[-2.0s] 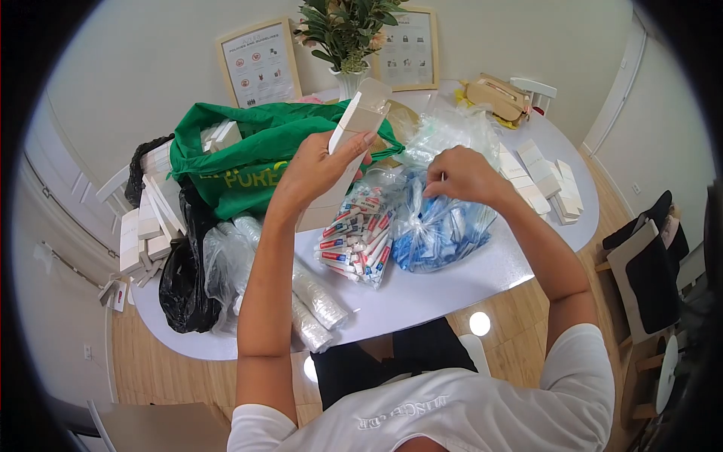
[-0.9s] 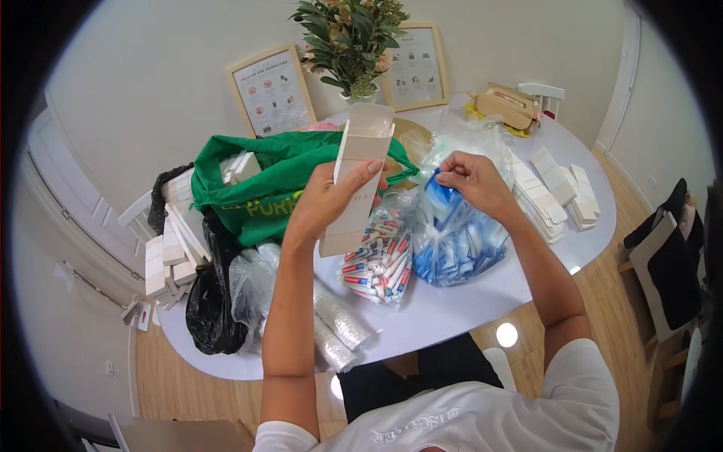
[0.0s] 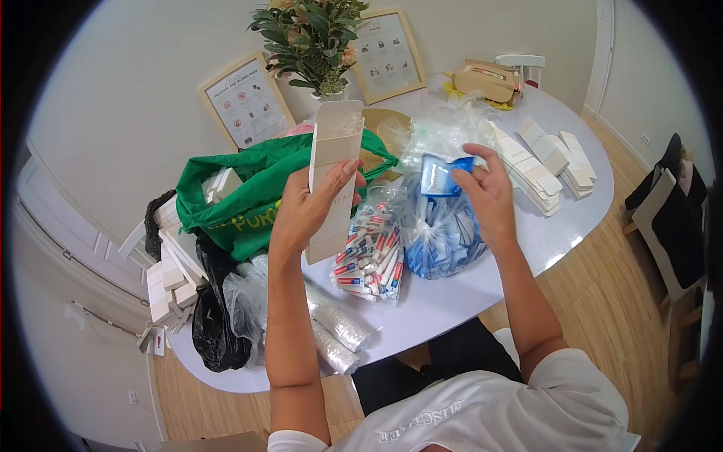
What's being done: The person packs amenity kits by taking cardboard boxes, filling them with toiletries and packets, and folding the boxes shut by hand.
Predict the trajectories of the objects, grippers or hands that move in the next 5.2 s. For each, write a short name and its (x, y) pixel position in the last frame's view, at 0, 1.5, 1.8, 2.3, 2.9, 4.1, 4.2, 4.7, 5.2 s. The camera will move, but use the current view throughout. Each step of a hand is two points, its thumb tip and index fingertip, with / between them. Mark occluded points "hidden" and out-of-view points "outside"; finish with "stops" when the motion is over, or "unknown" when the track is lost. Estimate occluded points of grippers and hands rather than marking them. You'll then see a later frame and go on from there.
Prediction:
cream Guest Kit cardboard box: (333, 184) (342, 192) (323, 198) (326, 195) (287, 183) (315, 189) (309, 190) (288, 184) (267, 188)
blue and white sachet: (445, 176) (346, 123) (332, 140) (346, 149) (257, 137) hidden hidden hidden hidden
left hand: (352, 161)/(360, 167) (366, 173)/(376, 169) (348, 169)/(353, 172) (352, 178)/(354, 169) (305, 171)/(314, 147) (350, 184)/(347, 167) (336, 179)/(339, 165) (315, 181)/(315, 158) (275, 174)/(271, 155)
right hand: (452, 177)/(456, 154) (361, 112)/(341, 109) (335, 155)/(339, 143) (342, 173)/(344, 174) (384, 204)/(377, 205) (313, 129)/(302, 126) (299, 150)/(289, 140) (294, 173)/(284, 163) (170, 189)/(177, 183)

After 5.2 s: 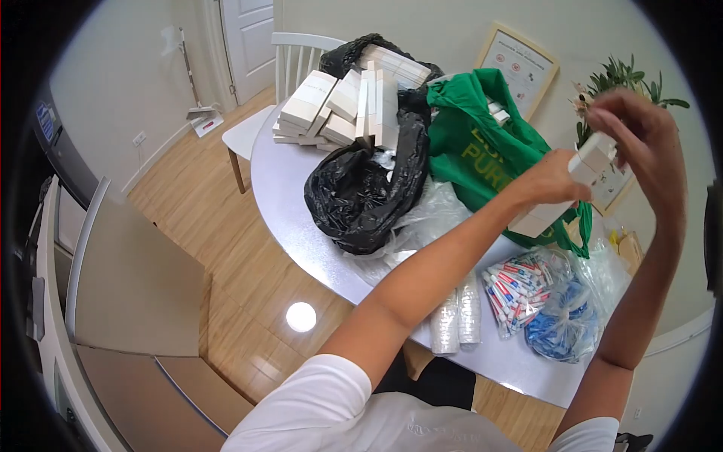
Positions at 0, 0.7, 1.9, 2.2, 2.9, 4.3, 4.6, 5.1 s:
cream Guest Kit cardboard box: (565, 190) (576, 195) (601, 244) (608, 268) (618, 254) (622, 268) (611, 274) (606, 276)
left hand: (589, 199)/(591, 183) (598, 213)/(596, 202) (621, 183)/(616, 228) (632, 218)/(617, 250) (636, 201)/(622, 218) (633, 243)/(632, 235) (620, 231)/(625, 233) (627, 233)/(623, 235)
right hand: (590, 126)/(588, 127) (377, 177)/(377, 173) (620, 226)/(634, 219) (630, 254)/(635, 252) (635, 242)/(641, 232) (645, 288)/(647, 273) (640, 264)/(633, 254) (632, 261)/(628, 250)

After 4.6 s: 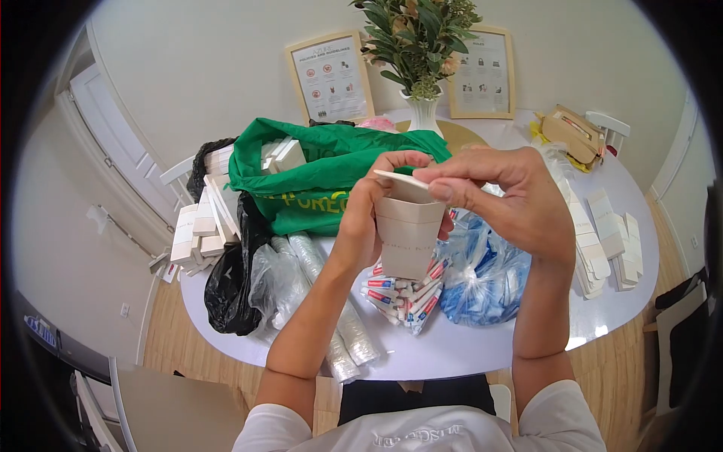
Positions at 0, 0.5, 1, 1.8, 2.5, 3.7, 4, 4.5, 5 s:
cream Guest Kit cardboard box: (408, 232) (427, 229) (433, 230) (422, 234) (397, 229) (388, 231) (404, 231) (417, 230) (428, 228)
left hand: (382, 176)/(423, 157) (403, 164)/(443, 152) (394, 160)/(446, 164) (422, 212)/(419, 173) (383, 175)/(385, 163) (369, 169)/(369, 171) (386, 159)/(400, 172) (366, 152)/(450, 182) (449, 187)/(386, 161)
right hand: (438, 186)/(426, 180) (448, 183)/(442, 170) (458, 177)/(453, 174) (453, 182)/(441, 172) (419, 190)/(422, 162) (406, 194)/(404, 175) (429, 195)/(430, 178) (435, 159)/(433, 160) (432, 154)/(438, 164)

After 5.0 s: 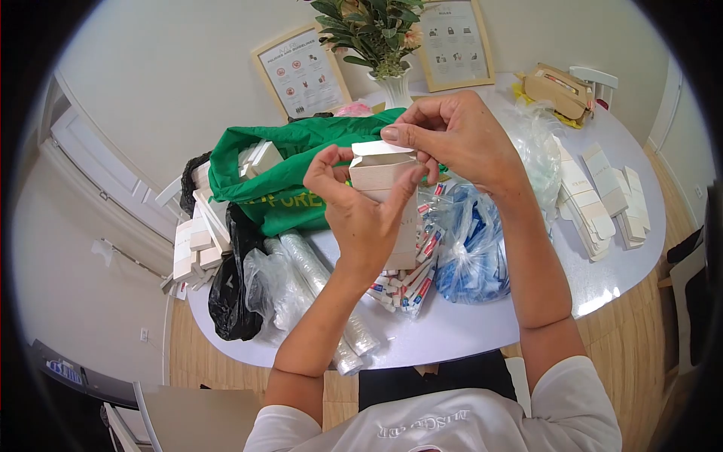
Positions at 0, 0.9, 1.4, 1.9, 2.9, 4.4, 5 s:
cream Guest Kit cardboard box: (395, 209) (371, 218) (370, 221) (379, 204) (367, 203) (372, 203) (364, 201)
left hand: (410, 162)/(341, 148) (414, 178)/(410, 162) (378, 161)/(420, 158) (411, 172)/(366, 145) (431, 192)/(363, 148) (420, 198)/(397, 168) (412, 191)/(389, 165)
right hand: (385, 132)/(397, 141) (406, 154)/(399, 142) (410, 153)/(407, 140) (396, 135)/(400, 138) (383, 156)/(388, 155) (388, 163)/(377, 157) (384, 153)/(386, 160)

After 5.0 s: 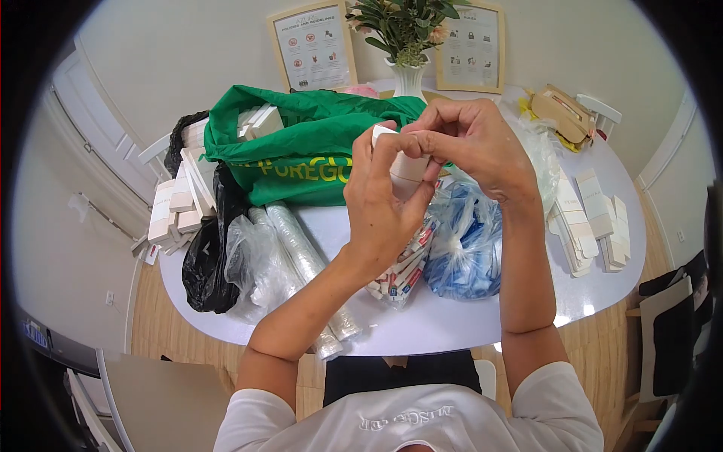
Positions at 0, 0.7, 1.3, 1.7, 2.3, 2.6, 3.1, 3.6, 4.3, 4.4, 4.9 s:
cream Guest Kit cardboard box: (407, 173) (380, 197) (384, 199) (389, 204) (575, 156) (629, 217) (623, 226) stops
cream Guest Kit cardboard box: hidden hidden hidden (576, 218) (576, 218) (576, 218) (576, 218) (576, 218) (580, 215) (581, 217) (621, 286)
left hand: (428, 177)/(415, 146) (407, 175)/(368, 104) (369, 166)/(355, 137) (370, 166)/(362, 119) (392, 147)/(380, 114) (397, 151)/(385, 117) (417, 161)/(405, 140) (466, 206)/(459, 185) (569, 270)/(580, 245) stops
right hand: (414, 133)/(412, 141) (398, 147)/(388, 126) (388, 170)/(381, 142) (379, 145)/(378, 121) (581, 179)/(583, 162) (639, 217)/(640, 218) (574, 219)/(583, 204) (571, 235)/(588, 215) (580, 236)/(595, 226) (583, 243)/(599, 234) (621, 332)/(636, 310)

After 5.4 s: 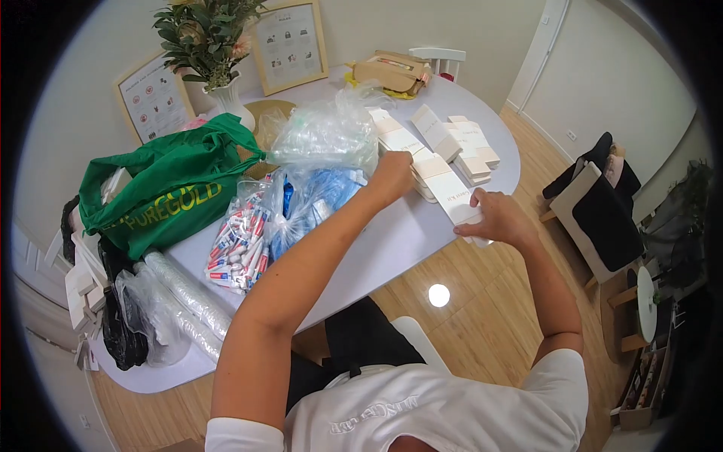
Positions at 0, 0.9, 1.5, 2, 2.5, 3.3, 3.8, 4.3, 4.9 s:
cream Guest Kit cardboard box: (452, 195) (448, 187) (384, 166) (129, 168) (120, 172) (130, 189) (127, 182) (132, 199) (149, 174)
left hand: (407, 169)/(411, 162) (406, 154)/(398, 151) (400, 178)/(415, 179) (88, 150)/(141, 117) (104, 156)/(144, 137) (99, 152)/(123, 145) (126, 149)/(139, 147) (100, 154)/(122, 146) (146, 152)/(157, 137)
right hand: (461, 233)/(478, 207) (461, 232)/(469, 206) (461, 152)/(419, 140) (169, 234)/(140, 187) (164, 196)/(144, 177) (160, 224)/(131, 169) (146, 217)/(152, 189) (154, 203)/(157, 176) (160, 186)/(161, 173)

